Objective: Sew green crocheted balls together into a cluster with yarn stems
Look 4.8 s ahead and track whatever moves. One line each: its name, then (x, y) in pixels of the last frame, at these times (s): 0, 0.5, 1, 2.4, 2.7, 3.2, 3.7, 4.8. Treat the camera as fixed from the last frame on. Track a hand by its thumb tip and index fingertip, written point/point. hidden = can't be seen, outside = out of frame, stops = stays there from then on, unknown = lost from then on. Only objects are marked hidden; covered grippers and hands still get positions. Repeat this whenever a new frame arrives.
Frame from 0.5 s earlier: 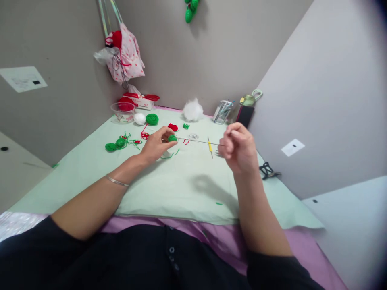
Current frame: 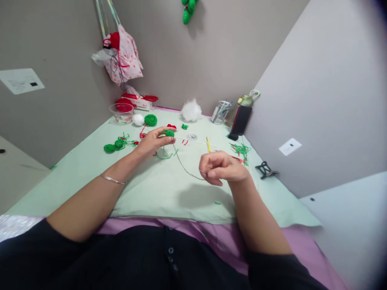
green crocheted ball: (170, 135) (167, 132) (174, 132) (178, 138) (180, 139) (181, 140) (182, 141) (183, 148)
metal yarn needle: (204, 174) (227, 183) (188, 152) (186, 147) stops
left hand: (174, 138)/(176, 131) (170, 133)/(167, 129) (176, 135)/(176, 131) (179, 140)/(179, 134) (182, 143)/(181, 136) (182, 144)/(181, 136) (183, 144)/(183, 138) (187, 153)/(187, 145)
right hand: (209, 177)/(207, 175) (227, 182)/(221, 180) (191, 156)/(190, 158) (188, 148)/(188, 149) (187, 150)/(187, 151) (188, 149)/(187, 151) (187, 148)/(187, 149) (188, 146)/(190, 149)

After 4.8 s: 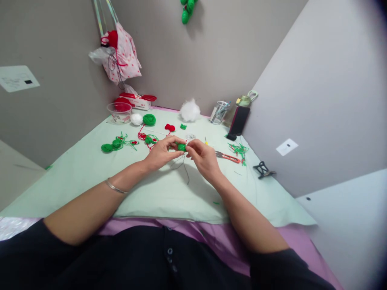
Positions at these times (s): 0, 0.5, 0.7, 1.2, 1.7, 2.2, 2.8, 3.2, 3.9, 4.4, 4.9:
metal yarn needle: (186, 146) (234, 123) (251, 123) (238, 121) (187, 146) (185, 148) (184, 149) (184, 149) (184, 147) (186, 144) (211, 134)
left hand: (185, 153)/(186, 144) (182, 155)/(187, 147) (180, 155)/(185, 147) (179, 146)/(181, 139) (181, 143)/(180, 138) (181, 144)/(180, 139) (182, 144)/(179, 140) (181, 144)/(179, 140) (181, 145)/(177, 141) (184, 150)/(180, 145) (185, 156)/(185, 150)
right hand: (186, 146)/(188, 149) (234, 119)/(233, 126) (253, 119)/(251, 126) (238, 122)/(239, 125) (189, 148)/(187, 150) (188, 150)/(186, 153) (185, 150)/(184, 151) (186, 150)/(183, 150) (185, 149)/(185, 151) (184, 149)/(188, 150) (211, 129)/(212, 135)

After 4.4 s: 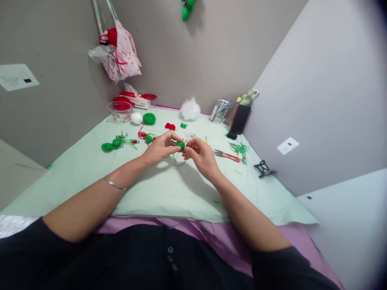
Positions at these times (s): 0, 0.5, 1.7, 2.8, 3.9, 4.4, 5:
metal yarn needle: (186, 143) (211, 133) (190, 145) (189, 147) (188, 147) (186, 145) (205, 137)
left hand: (183, 149)/(180, 144) (185, 154)/(184, 149) (183, 148)/(184, 143) (183, 152)/(186, 144) (185, 152)/(187, 146) (187, 153)/(187, 148) (184, 154)/(184, 151)
right hand: (183, 148)/(188, 149) (211, 128)/(212, 133) (192, 146)/(189, 149) (189, 148)/(189, 149) (187, 149)/(190, 150) (187, 149)/(187, 150) (204, 134)/(203, 138)

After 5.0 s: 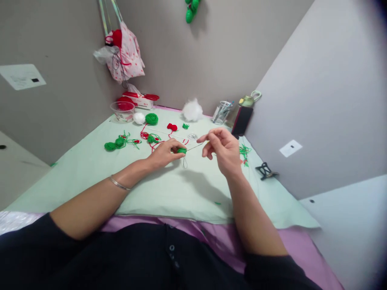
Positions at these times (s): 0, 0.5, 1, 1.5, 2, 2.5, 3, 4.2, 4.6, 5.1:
green crocheted ball: (182, 151) (177, 144) (179, 144) (180, 145) (183, 149) (183, 147) (180, 152) (180, 146) stops
metal yarn needle: (206, 138) (226, 125) (189, 147) (188, 149) (189, 150) (187, 144) (192, 144) (187, 150) stops
left hand: (184, 155)/(185, 151) (181, 149)/(180, 142) (183, 149)/(181, 142) (183, 151)/(183, 144) (185, 154)/(187, 147) (187, 152)/(187, 146) (183, 155)/(184, 152) (184, 151)/(182, 145) (184, 154)/(184, 148) (184, 152)/(184, 144)
right hand: (205, 134)/(204, 139) (227, 125)/(228, 129) (192, 149)/(189, 151) (192, 150)/(188, 153) (190, 151)/(190, 152) (188, 149)/(188, 148) (194, 142)/(191, 145) (190, 150)/(188, 154) stops

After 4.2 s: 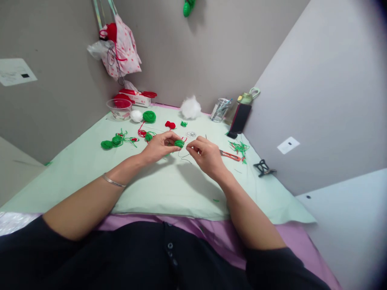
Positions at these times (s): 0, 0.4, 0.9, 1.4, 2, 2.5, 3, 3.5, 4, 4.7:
green crocheted ball: (179, 144) (180, 146) (181, 145) (180, 143) (183, 142) (182, 148) (183, 151) (182, 153) (177, 146) (177, 145)
metal yarn needle: (187, 147) (185, 148) (186, 147) (186, 147) (186, 146) (186, 147) (186, 144) (218, 132) (224, 135) hidden
red-handled thread snips: (230, 155) (230, 155) (230, 155) (230, 155) (230, 155) (230, 155) (230, 155) (230, 155) (230, 155) (225, 147)
right hand: (189, 148)/(187, 152) (188, 150)/(187, 153) (187, 149)/(187, 151) (187, 147)/(187, 149) (185, 145)/(189, 147) (186, 149)/(189, 146) (187, 146)/(187, 148) (218, 128)/(222, 132) (222, 129)/(226, 133) (222, 149)/(219, 149)

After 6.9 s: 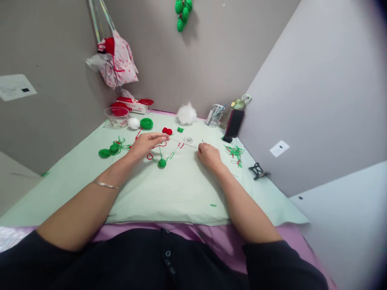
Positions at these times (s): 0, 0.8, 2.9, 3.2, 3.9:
green crocheted ball: (114, 148) (114, 148) (114, 148) (113, 150) (161, 128)
metal yarn needle: (197, 148) (221, 136) (190, 142) (190, 135) (170, 130)
left hand: (167, 137)/(168, 136) (74, 65)/(78, 56) unknown
right hand: (202, 151)/(199, 151) (222, 136)/(222, 136) (190, 143)/(191, 147) (190, 135)/(191, 137) (171, 130)/(173, 136)

